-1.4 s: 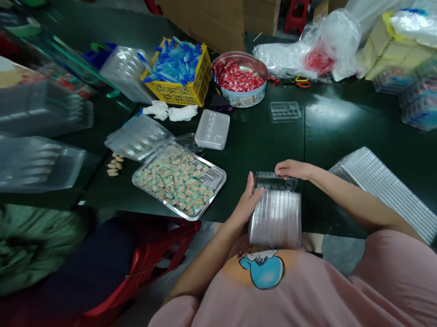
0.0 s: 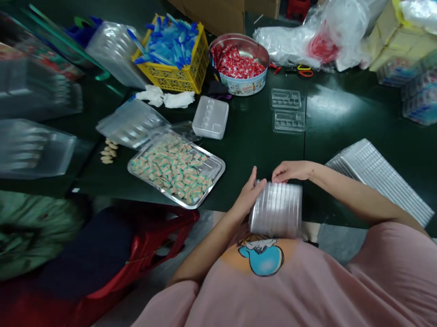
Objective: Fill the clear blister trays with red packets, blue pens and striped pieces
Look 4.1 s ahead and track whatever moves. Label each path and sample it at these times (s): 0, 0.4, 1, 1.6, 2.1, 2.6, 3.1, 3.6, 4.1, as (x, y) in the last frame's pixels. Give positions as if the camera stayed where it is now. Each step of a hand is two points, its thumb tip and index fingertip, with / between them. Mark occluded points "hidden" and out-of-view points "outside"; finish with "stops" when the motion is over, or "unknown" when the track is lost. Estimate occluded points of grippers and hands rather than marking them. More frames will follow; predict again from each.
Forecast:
clear blister tray: hidden (279, 169) (289, 145) (290, 134) stops
clear blister tray: hidden hidden hidden hidden (282, 178) (281, 168) (285, 155) stops
clear blister tray: hidden hidden hidden hidden hidden hidden hidden (277, 184) (252, 133)
left hand: (265, 179)/(254, 167) (266, 179)/(254, 165) (265, 180)/(255, 167) (268, 180)/(258, 168) (268, 180)/(255, 166) (266, 183)/(255, 171) (268, 184)/(257, 171) (267, 184)/(252, 170) (251, 187)/(249, 178)
right hand: (274, 184)/(274, 186) (281, 156)/(279, 159) (278, 157)/(272, 148) (279, 187)/(280, 189) (282, 168)/(283, 172) (279, 180)/(274, 167) (279, 184)/(277, 185) (278, 181)/(277, 186) (255, 119)/(253, 123)

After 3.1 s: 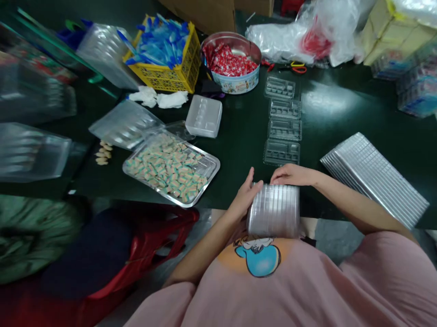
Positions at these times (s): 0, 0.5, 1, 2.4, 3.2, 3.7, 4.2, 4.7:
short stack of clear blister trays: (274, 211) (273, 212) (265, 210) (264, 201) (261, 205) (260, 203) (260, 204) (264, 205)
clear blister tray: hidden (270, 181) (246, 132) (250, 103) stops
left hand: (262, 182)/(252, 170) (261, 183)/(247, 169) (244, 185)/(243, 177) (249, 176)/(239, 166) (247, 178)/(246, 184) (249, 174)/(249, 176) (255, 177)/(244, 159) (271, 208)/(268, 186)
right hand: (273, 182)/(271, 183) (271, 179)/(271, 183) (249, 119)/(247, 123) (258, 178)/(260, 179) unknown

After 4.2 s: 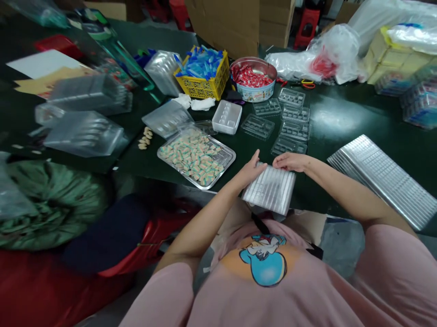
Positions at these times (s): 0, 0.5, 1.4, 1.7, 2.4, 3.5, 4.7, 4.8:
short stack of clear blister trays: (270, 189) (273, 189) (265, 196) (264, 195) (264, 194) (277, 190) (265, 207) (265, 205)
clear blister tray: (257, 126) (257, 126) (257, 126) (257, 126) (256, 129) (268, 124) stops
clear blister tray: hidden hidden (246, 146) (249, 142) (257, 144) stops
left hand: (267, 164)/(258, 150) (280, 191)/(278, 172) (271, 196)/(269, 177) (270, 195)/(269, 177) (269, 196)/(268, 176) (283, 192)/(284, 174) (268, 204)/(269, 186) (269, 201)/(269, 184)
right hand: (274, 169)/(275, 168) (274, 167)/(276, 166) (251, 142)/(249, 133) (255, 152)/(248, 142) (245, 142)/(244, 130) (284, 174)/(283, 175) (268, 159)/(268, 160) (269, 157)/(269, 157)

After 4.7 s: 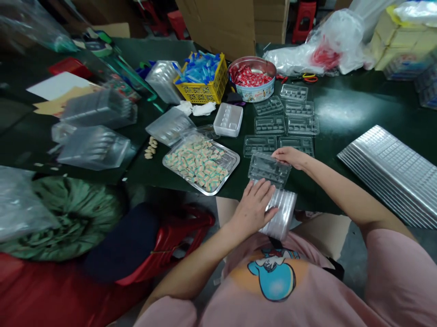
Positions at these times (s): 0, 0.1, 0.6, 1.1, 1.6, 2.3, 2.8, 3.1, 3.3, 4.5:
short stack of clear blister trays: (273, 211) (274, 209) (276, 199) (276, 199) (276, 197) (275, 192) (278, 190) (279, 191) (280, 192) (265, 208)
long stack of clear blister trays: (393, 174) (393, 174) (393, 174) (393, 174) (393, 174) (393, 174) (411, 172) outside outside outside
clear blister tray: (269, 169) (269, 164) (281, 167) (281, 167) (281, 167) (281, 167) (281, 167) (281, 167) (281, 167) (258, 168)
clear blister tray: hidden hidden hidden (282, 170) (324, 183) (315, 168) stops
left hand: (276, 208)/(276, 188) (277, 204)/(276, 186) (279, 195)/(280, 180) (282, 188)/(282, 180) (281, 187)/(283, 179) (282, 182)/(282, 176) (284, 179)/(283, 173) (284, 180)/(283, 174) (285, 180)/(284, 174) (267, 196)/(264, 187)
right hand: (273, 159)/(274, 160) (274, 157)/(274, 158) (278, 175)/(277, 173) (284, 166)/(285, 164) (324, 168)/(325, 167) (307, 180)/(306, 170) (359, 160)/(355, 145) (383, 150)/(386, 136) (327, 161)/(322, 151) (268, 163)/(267, 160)

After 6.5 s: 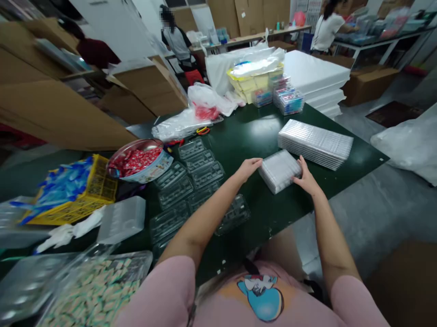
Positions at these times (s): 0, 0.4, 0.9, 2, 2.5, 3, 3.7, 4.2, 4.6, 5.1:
clear blister tray: hidden hidden hidden (248, 156) (243, 148) (243, 148) (243, 148) (243, 148) (228, 134) (217, 129)
clear blister tray: hidden hidden hidden hidden hidden (252, 157) (254, 160) (254, 156) (240, 145) (222, 144)
left hand: (262, 161)/(262, 161) (264, 164)/(261, 165) (263, 164)/(261, 166) (250, 151)/(250, 153) (262, 165)/(261, 166) (253, 161)/(250, 160) (251, 156)/(252, 161) (262, 170)/(262, 158) (248, 155)/(248, 145) (225, 155)/(228, 141)
right hand: (291, 178)/(301, 156) (288, 170)/(288, 158) (266, 170)/(263, 163) stops

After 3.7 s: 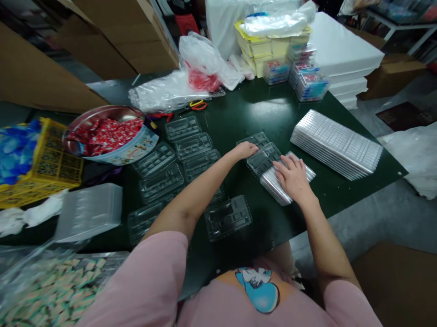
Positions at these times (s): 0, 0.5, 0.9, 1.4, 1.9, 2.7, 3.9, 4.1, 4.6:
clear blister tray: (254, 142) (254, 142) (233, 119) (219, 108) stops
clear blister tray: (264, 158) (265, 154) (246, 134) (222, 128) stops
left hand: (258, 150)/(257, 155) (269, 168)/(270, 153) (253, 146)/(253, 134) (224, 141)/(229, 124) (284, 163)/(278, 163) (279, 165)/(277, 163) (278, 161)/(274, 166) (280, 167)/(277, 168) (279, 168)/(275, 167)

